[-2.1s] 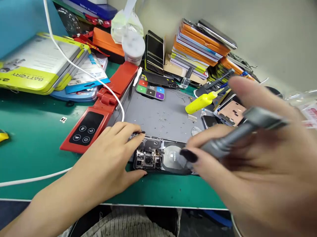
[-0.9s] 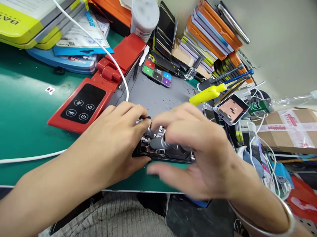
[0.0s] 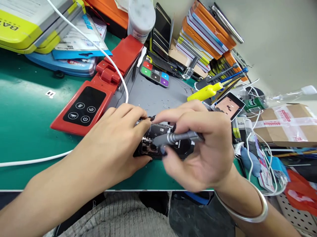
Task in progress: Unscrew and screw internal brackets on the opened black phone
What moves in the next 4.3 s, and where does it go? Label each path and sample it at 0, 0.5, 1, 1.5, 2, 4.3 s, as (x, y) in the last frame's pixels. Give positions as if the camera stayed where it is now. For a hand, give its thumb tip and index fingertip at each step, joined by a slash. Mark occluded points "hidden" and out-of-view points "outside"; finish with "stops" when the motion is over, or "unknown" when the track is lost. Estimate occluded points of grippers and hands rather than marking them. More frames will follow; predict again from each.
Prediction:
gray metal precision screwdriver: (176, 138) (205, 134) (169, 120) (167, 114) (172, 118) (175, 117)
black phone cover bracket with charging coil: (163, 133) (163, 133) (172, 146) (172, 139) (170, 141) (171, 144)
left hand: (143, 146)/(148, 131) (141, 147)/(153, 125) (141, 146)/(151, 115) (146, 146)/(153, 117) (147, 145)/(152, 118) (137, 143)/(144, 126)
right hand: (169, 150)/(178, 141) (193, 128)/(215, 131) (161, 128)/(163, 131) (156, 126)/(160, 129) (160, 130)/(163, 133) (165, 126)/(171, 129)

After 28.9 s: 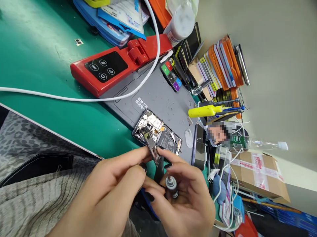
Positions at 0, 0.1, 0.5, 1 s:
gray metal precision screwdriver: (172, 186) (172, 185) (172, 177) (177, 173)
left hand: (149, 168)/(149, 157) (150, 167)/(151, 157) (154, 157)/(162, 165) (144, 136)/(157, 138)
right hand: (150, 178)/(164, 172) (150, 177)/(163, 172) (159, 168)/(168, 165) (163, 163)/(172, 161)

